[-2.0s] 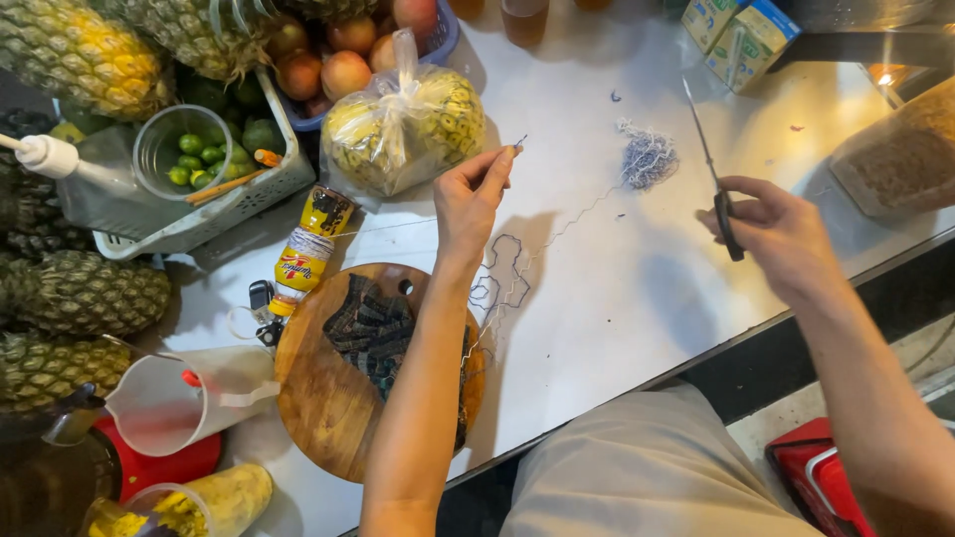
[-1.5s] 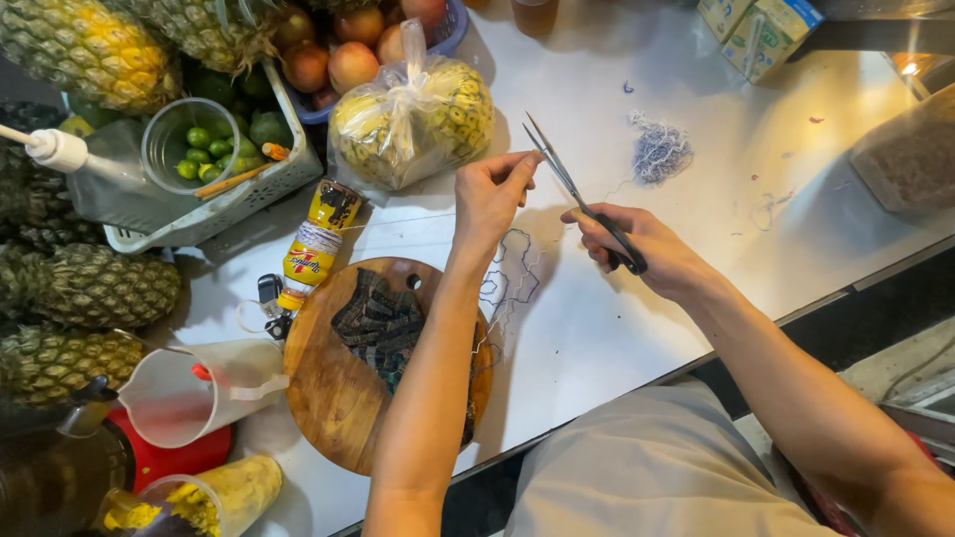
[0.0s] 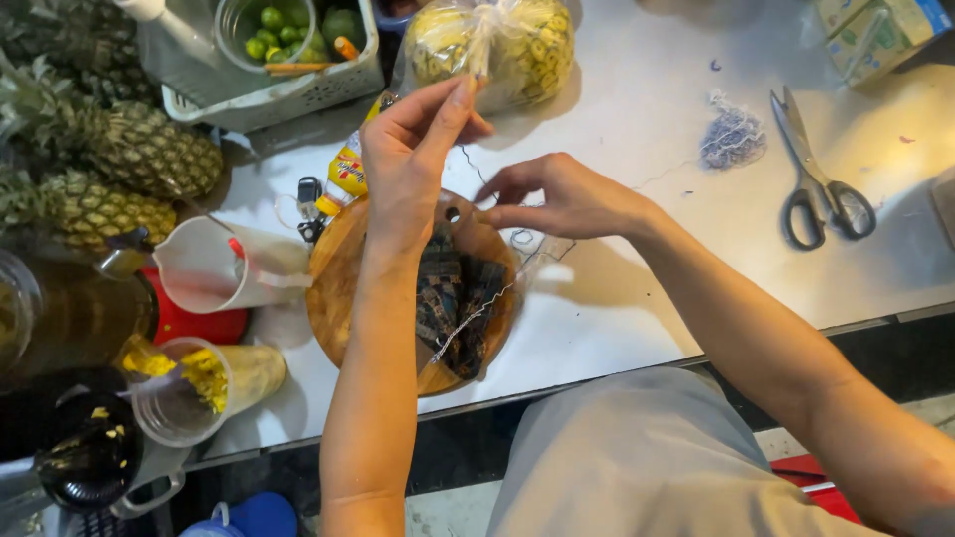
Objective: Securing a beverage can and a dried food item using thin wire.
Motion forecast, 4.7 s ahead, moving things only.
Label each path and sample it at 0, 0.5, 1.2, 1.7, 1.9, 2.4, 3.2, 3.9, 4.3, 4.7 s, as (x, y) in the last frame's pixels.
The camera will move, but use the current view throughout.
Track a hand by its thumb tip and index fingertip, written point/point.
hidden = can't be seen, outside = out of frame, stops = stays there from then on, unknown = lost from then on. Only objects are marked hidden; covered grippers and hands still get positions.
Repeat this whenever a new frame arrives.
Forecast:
thin crinkled blue and white wire: (500, 209) (501, 179) (398, 357) (413, 480) (357, 502) (452, 435) (474, 239) (540, 233) (543, 217) (574, 188)
left hand: (465, 102)/(475, 82) (249, 193)/(273, 208) outside (385, 502)/(459, 491) outside (324, 523)/(316, 524) (449, 294)/(458, 297) (493, 299)/(478, 307) (556, 233)/(537, 217) (597, 210)/(581, 195)
right hand: (491, 227)/(482, 206) (569, 187)/(560, 189) (607, 229)/(610, 231) (434, 505)/(441, 495) (461, 380)/(477, 383) (515, 333)/(533, 343) (653, 73)/(651, 89) outside (568, 205)/(565, 192) (575, 170)/(578, 170)

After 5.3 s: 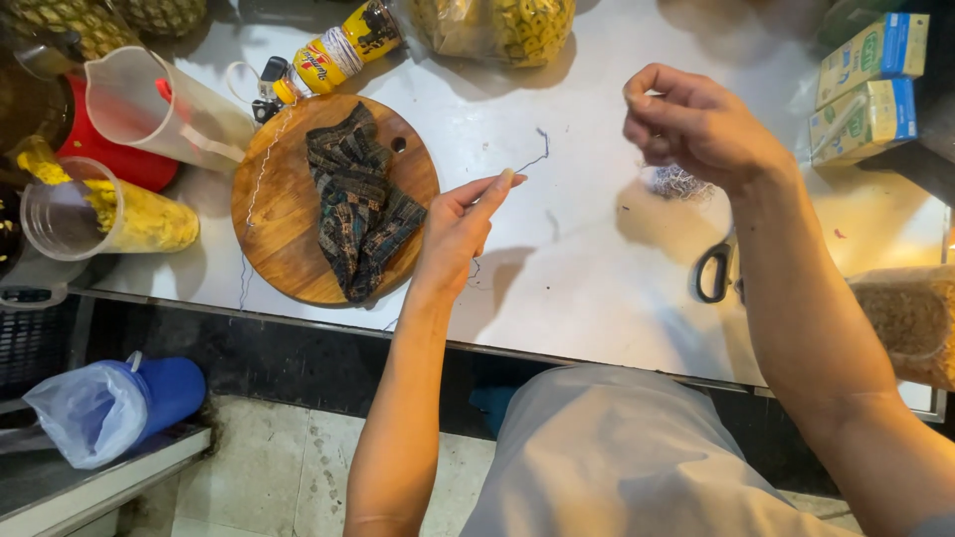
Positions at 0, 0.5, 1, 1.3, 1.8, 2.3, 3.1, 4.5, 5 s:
thin crinkled blue and white wire: (522, 167) (525, 195) (566, 172) (564, 136) (571, 138) (576, 136) (570, 136) (492, 280) (486, 284)
left hand: (506, 182)/(520, 183) (487, 218)/(483, 217) (560, 178)/(559, 170) (555, 133)/(557, 140) (562, 132)/(562, 148) (567, 136)/(577, 146) (566, 130)/(571, 142) (575, 101)/(593, 108) (589, 114)/(598, 138)
right hand: (637, 105)/(636, 111) (643, 124)/(652, 126) (581, 178)/(582, 171) (594, 139)/(591, 142) (583, 136)/(580, 141) (589, 131)/(585, 132) (620, 111)/(619, 107) (598, 111)/(602, 103) (607, 113)/(612, 104)

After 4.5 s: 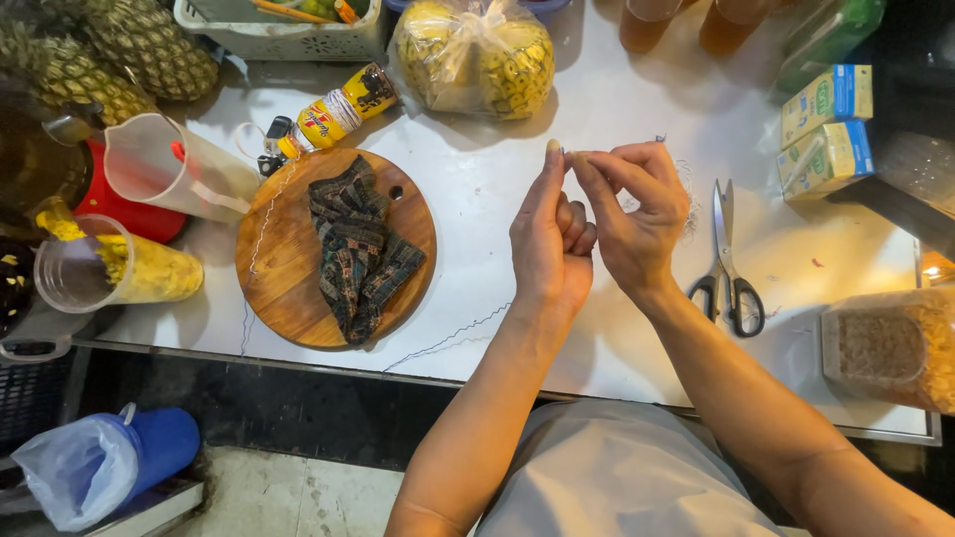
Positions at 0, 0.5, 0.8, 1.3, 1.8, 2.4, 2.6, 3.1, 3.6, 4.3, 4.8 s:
thin crinkled blue and white wire: (485, 318) (479, 321) (459, 337) (452, 345) (479, 293) (587, 164) (585, 167) (600, 180) (588, 176) (607, 193) (602, 225)
left hand: (553, 152)/(571, 156) (566, 164)/(576, 184) (578, 171)/(570, 204) (593, 176)/(601, 175) (594, 183)/(617, 154) (578, 181)/(585, 175) (571, 184)/(578, 177) (590, 193)/(596, 187) (574, 194)/(581, 183) (598, 211)/(606, 204) (591, 221)/(591, 227)
right hand: (575, 160)/(578, 153) (583, 163)/(586, 156) (595, 178)/(595, 174) (608, 172)/(593, 188) (613, 166)/(597, 169) (624, 159)/(588, 146) (608, 176)/(591, 159) (607, 162)/(610, 166) (636, 158)/(596, 171) (603, 201)/(612, 194) (628, 217)/(639, 211)

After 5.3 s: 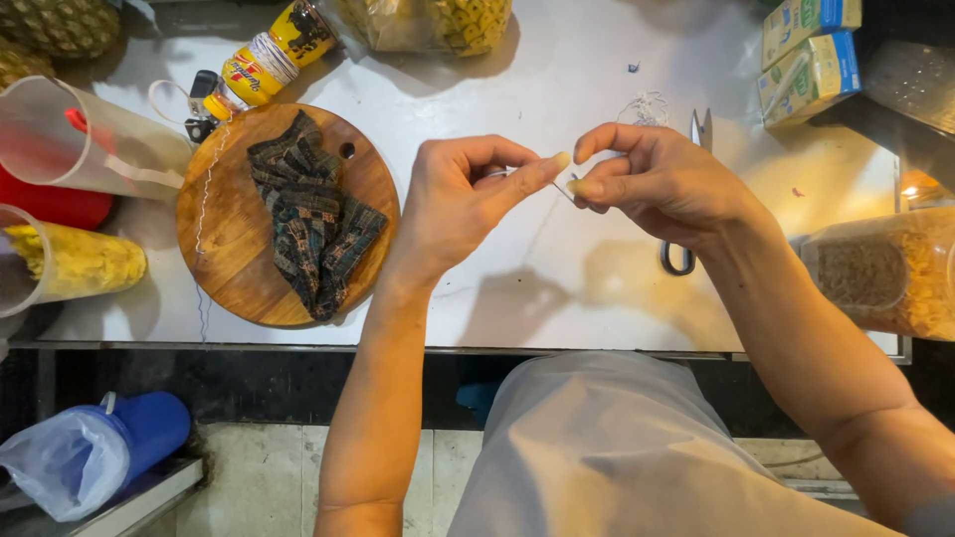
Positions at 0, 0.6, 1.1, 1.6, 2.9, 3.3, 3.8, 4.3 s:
thin crinkled blue and white wire: (564, 189) (565, 167) (574, 149) (565, 149) (543, 159) (533, 172) (541, 167) (544, 176)
left hand: (558, 172)/(548, 181) (561, 138)/(554, 146) (564, 177)/(575, 172) (558, 181)/(569, 164) (538, 195)/(550, 176) (542, 202)/(535, 180) (525, 173)/(558, 172) (520, 189)/(548, 177)
right hand: (589, 191)/(583, 161) (597, 181)/(591, 173) (595, 160)/(588, 154) (592, 167)/(583, 154) (565, 178)/(597, 27) (558, 165)/(641, 59) (558, 164)/(670, 44) (561, 165)/(670, 37)

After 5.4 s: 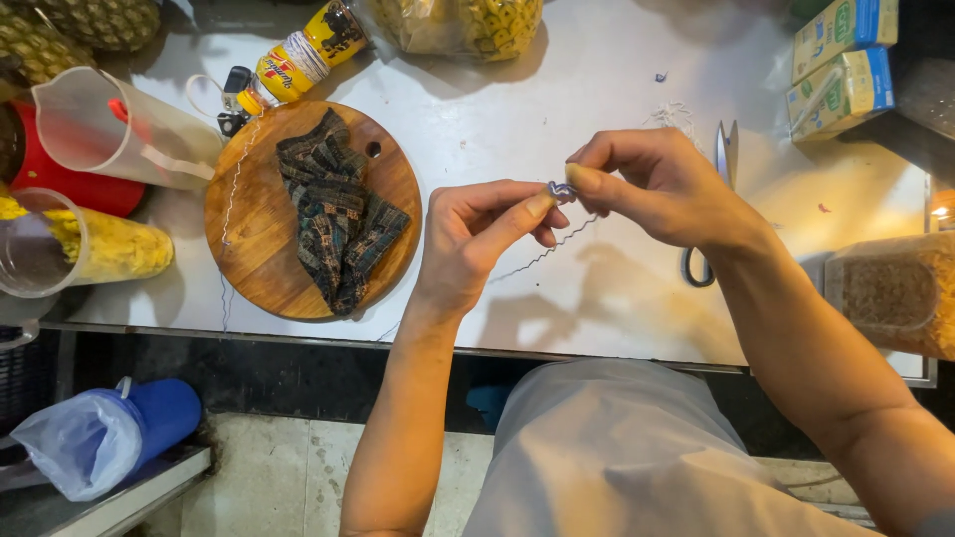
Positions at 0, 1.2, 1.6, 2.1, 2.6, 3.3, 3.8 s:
thin crinkled blue and white wire: (561, 194) (568, 259) (568, 261) (549, 189) (473, 187) (575, 136) (614, 153)
left hand: (542, 201)/(561, 198) (554, 207)/(571, 208) (521, 194)/(543, 185) (532, 223)/(524, 252) (378, 200)/(365, 264) (576, 149)/(576, 137) (606, 169)/(612, 142)
right hand: (577, 182)/(577, 201) (569, 194)/(571, 190) (582, 187)/(583, 197) (593, 134)/(585, 157) (585, 145)/(578, 156) (596, 168)/(584, 136) (613, 161)/(619, 150)

